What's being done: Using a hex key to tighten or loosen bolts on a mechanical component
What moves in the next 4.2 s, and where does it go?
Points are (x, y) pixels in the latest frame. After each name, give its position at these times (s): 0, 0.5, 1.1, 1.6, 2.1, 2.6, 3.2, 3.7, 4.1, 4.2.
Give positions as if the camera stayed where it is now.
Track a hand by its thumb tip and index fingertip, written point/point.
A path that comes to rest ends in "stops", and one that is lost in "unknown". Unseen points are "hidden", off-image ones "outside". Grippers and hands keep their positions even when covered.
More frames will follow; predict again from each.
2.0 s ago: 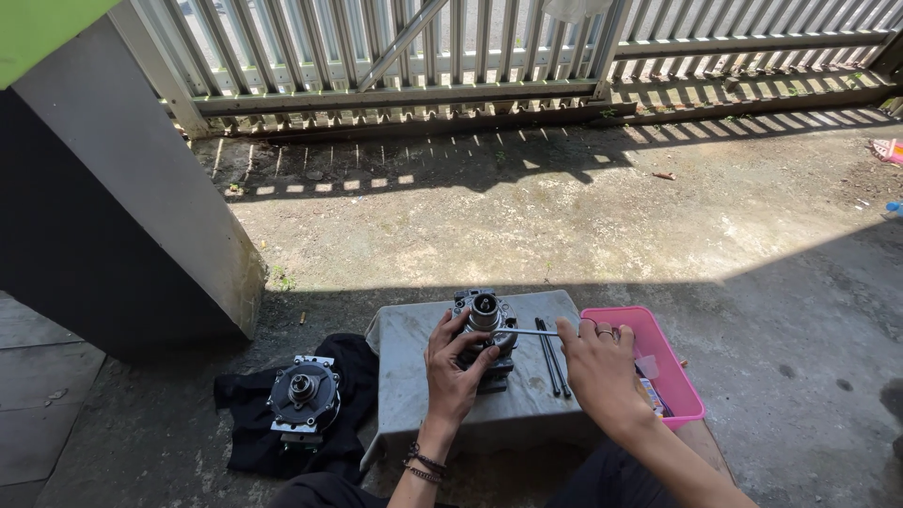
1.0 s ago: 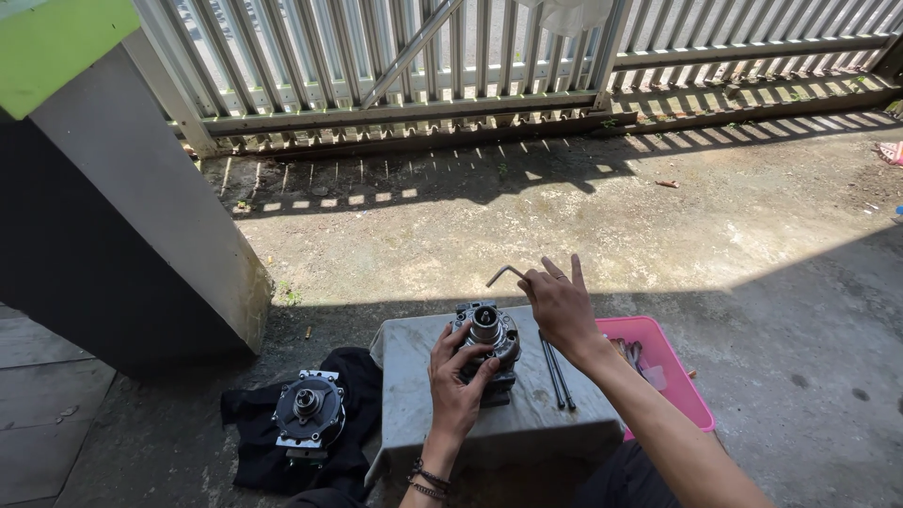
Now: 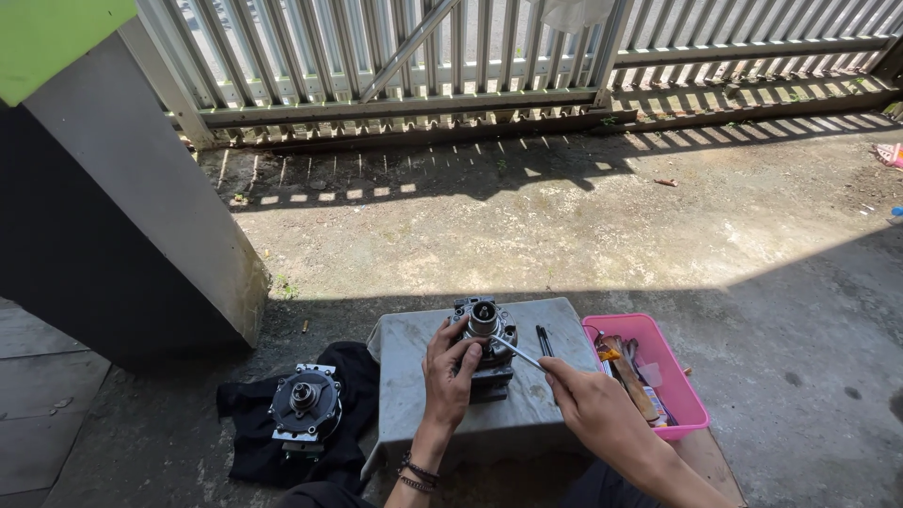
silver L-shaped hex key: (531, 360) (528, 369) (524, 378) (510, 298) (509, 294) (524, 312) (532, 345) (534, 351) stops
left hand: (479, 347)/(489, 342) (501, 337)/(487, 350) (506, 339)/(489, 351) (497, 325)/(485, 352) (495, 323)/(487, 352) (483, 317)/(493, 345) (485, 328)/(491, 346) (485, 324)/(490, 343) (490, 336)/(486, 346) (490, 336)/(486, 346)
right hand: (551, 383)/(544, 365) (543, 393)/(536, 368) (538, 400)/(539, 379) (525, 310)/(502, 282) (505, 296)/(505, 287) (524, 314)/(527, 313) (557, 357)/(551, 358) (560, 367)/(551, 369) (559, 371)/(553, 361) (558, 372)/(552, 360)

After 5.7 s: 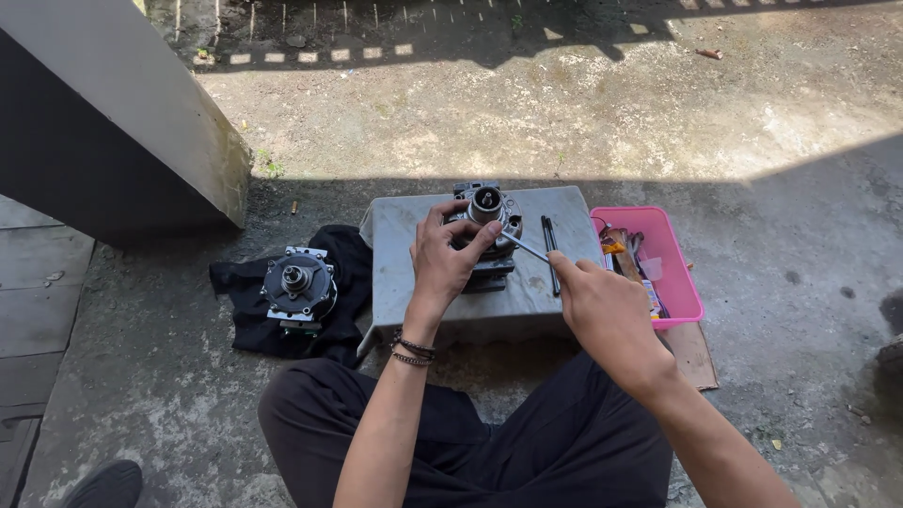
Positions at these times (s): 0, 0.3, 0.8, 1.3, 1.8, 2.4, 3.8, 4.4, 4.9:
silver L-shaped hex key: (538, 254) (528, 204) (512, 189) (542, 244) (532, 261) (547, 243) (540, 205) (536, 256) (532, 258)
left hand: (502, 223)/(491, 236) (495, 221)/(487, 241) (485, 216)/(492, 237) (469, 207)/(498, 233) (493, 224)/(489, 237) (508, 223)/(492, 243) (464, 210)/(490, 238) (496, 228)/(484, 245) (496, 226)/(486, 249)
right hand: (569, 277)/(554, 260) (556, 218)/(534, 180) (519, 174)/(519, 163) (557, 262)/(569, 280) (539, 276)/(556, 290) (567, 259)/(569, 245) (554, 225)/(561, 234) (554, 277)/(562, 276) (548, 282)/(559, 282)

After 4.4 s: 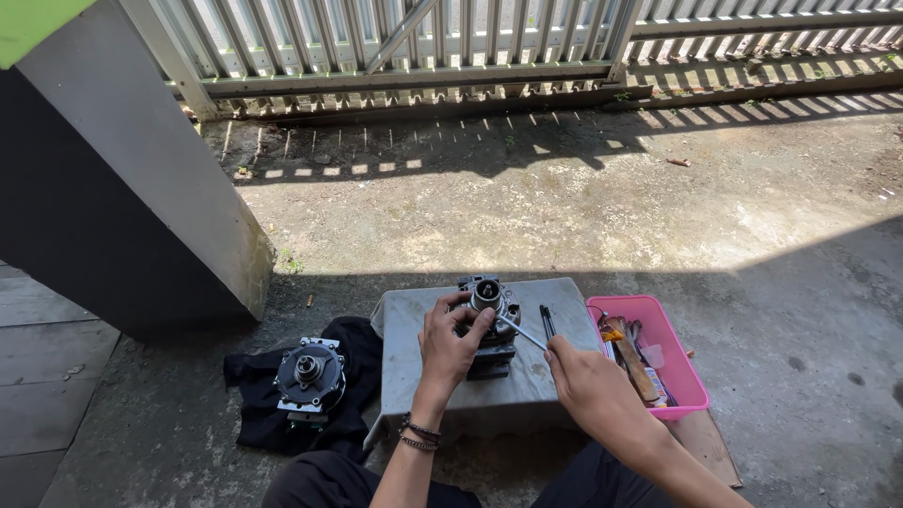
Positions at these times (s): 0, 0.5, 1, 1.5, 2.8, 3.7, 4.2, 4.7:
silver L-shaped hex key: (532, 339) (529, 340) (520, 354) (536, 305) (531, 345) (537, 333) (506, 288) (522, 283)
left hand: (495, 314)/(485, 330) (494, 311)/(487, 333) (499, 316)/(486, 335) (498, 310)/(485, 329) (476, 312)/(494, 325) (492, 331)/(494, 327) (498, 338)/(498, 320) (500, 339)/(500, 320)
right hand: (549, 358)/(557, 357) (545, 363)/(555, 363) (527, 373)/(542, 377) (561, 320)/(541, 286) (545, 359)/(558, 370) (550, 344)/(567, 347) (516, 283)/(501, 259) (544, 308)/(551, 310)

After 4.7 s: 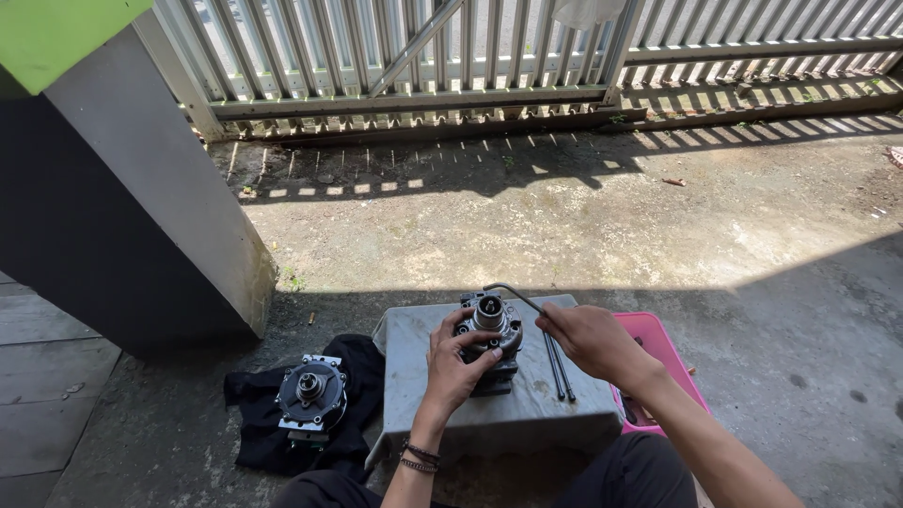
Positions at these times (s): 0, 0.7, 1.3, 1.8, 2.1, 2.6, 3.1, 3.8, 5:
silver L-shaped hex key: (523, 298) (531, 356) (535, 356) (509, 301) (512, 286) (538, 350) (531, 362) (518, 302) (540, 348)
right hand: (546, 322)/(552, 324) (538, 368)/(563, 384) (549, 369)/(567, 374) (517, 299)/(503, 273) (516, 279)/(520, 272) (552, 367)/(574, 383) (537, 380)/(559, 396) (535, 309)/(518, 272) (560, 366)/(563, 371)

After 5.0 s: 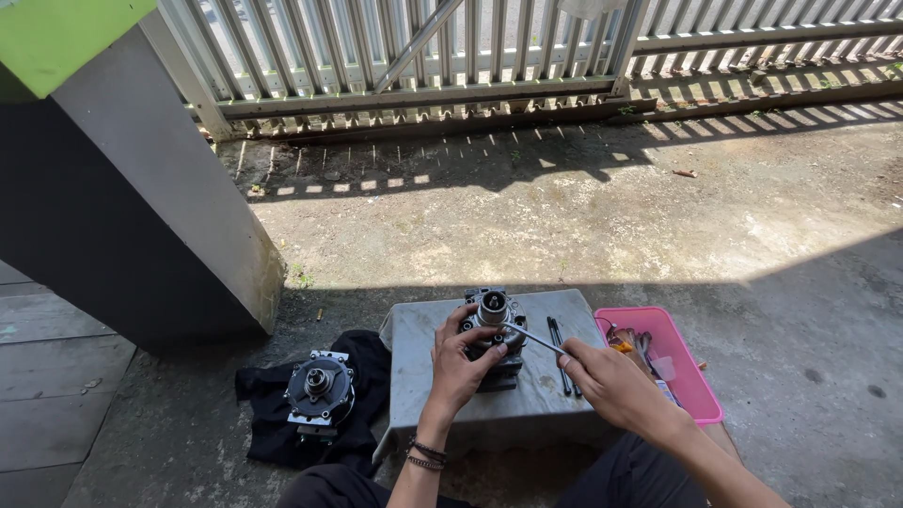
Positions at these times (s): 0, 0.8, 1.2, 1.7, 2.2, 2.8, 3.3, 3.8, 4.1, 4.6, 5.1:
silver L-shaped hex key: (543, 343) (540, 347) (539, 353) (539, 361) (515, 294) (526, 298) (542, 349) (536, 361) (537, 361) (515, 295) (529, 304)
right hand: (564, 361)/(568, 365) (560, 369)/(565, 373) (554, 372)/(566, 378) (555, 380)/(571, 382) (524, 292)/(505, 258) (549, 312)/(550, 311) (556, 367)/(578, 378) (557, 385)/(568, 394) (565, 392)/(571, 395) (533, 295)/(508, 256) (533, 289)/(533, 288)

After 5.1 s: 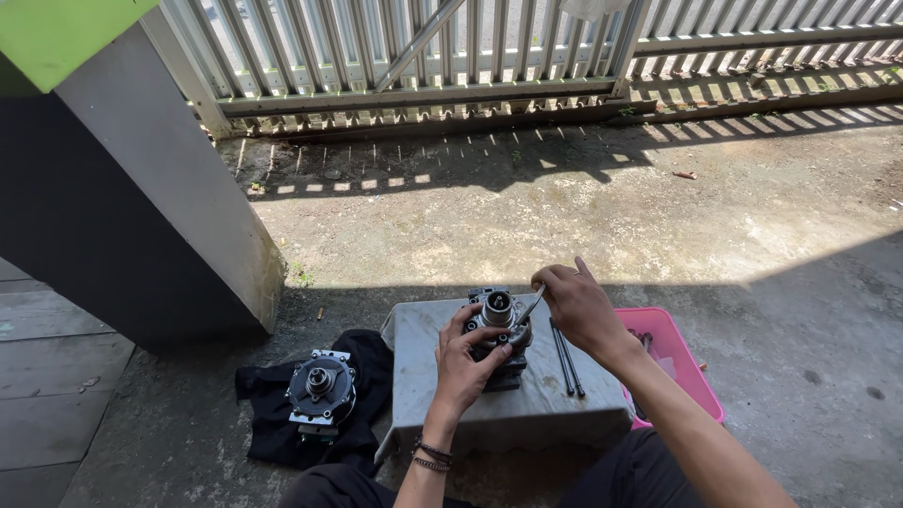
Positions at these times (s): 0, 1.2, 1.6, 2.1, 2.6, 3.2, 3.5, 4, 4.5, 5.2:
silver L-shaped hex key: (533, 303) (539, 360) (547, 350) (518, 290) (533, 289) (541, 348) (541, 354) (542, 356) (519, 293) (550, 328)
right hand: (538, 289)/(538, 287) (547, 382)/(569, 397) (574, 372)/(585, 380) (528, 287)/(515, 258) (539, 301)/(550, 297) (557, 368)/(584, 382) (552, 375)/(576, 390) (561, 379)/(580, 387) (528, 286)/(515, 259) (568, 346)/(590, 352)

